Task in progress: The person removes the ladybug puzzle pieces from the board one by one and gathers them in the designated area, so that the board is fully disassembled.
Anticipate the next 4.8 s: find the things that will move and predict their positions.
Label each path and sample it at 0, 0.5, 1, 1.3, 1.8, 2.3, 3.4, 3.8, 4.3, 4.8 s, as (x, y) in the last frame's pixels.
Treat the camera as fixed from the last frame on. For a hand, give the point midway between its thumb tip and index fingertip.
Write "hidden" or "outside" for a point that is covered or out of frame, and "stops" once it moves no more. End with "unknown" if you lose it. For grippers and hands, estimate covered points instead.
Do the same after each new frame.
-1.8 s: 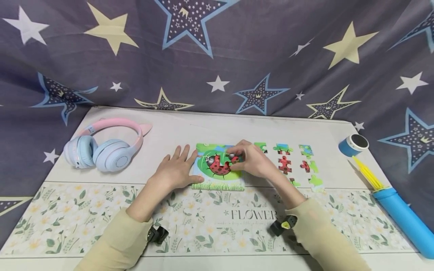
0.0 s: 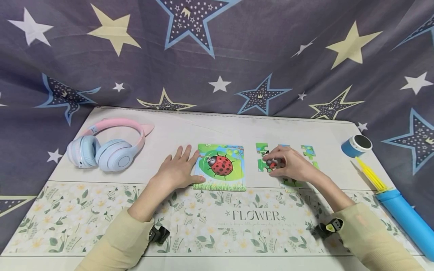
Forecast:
right hand: (261, 167) (262, 161) (245, 142) (230, 141) (211, 160) (206, 170) (204, 175) stops

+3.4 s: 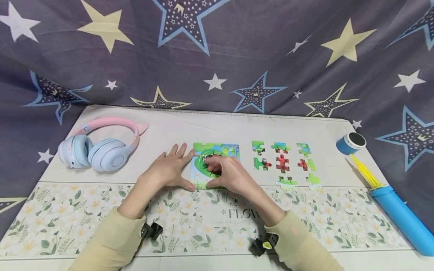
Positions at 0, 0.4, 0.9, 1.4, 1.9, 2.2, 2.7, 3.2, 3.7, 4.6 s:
corner puzzle piece with grass and leaf: (201, 177) (202, 177) (202, 176) (202, 176) (202, 175) (204, 173) (235, 174) (259, 179) (263, 182) (262, 182)
right hand: (200, 174) (198, 174) (198, 174) (198, 175) (198, 175) (203, 170) (232, 174) (255, 178) (258, 183) (258, 183)

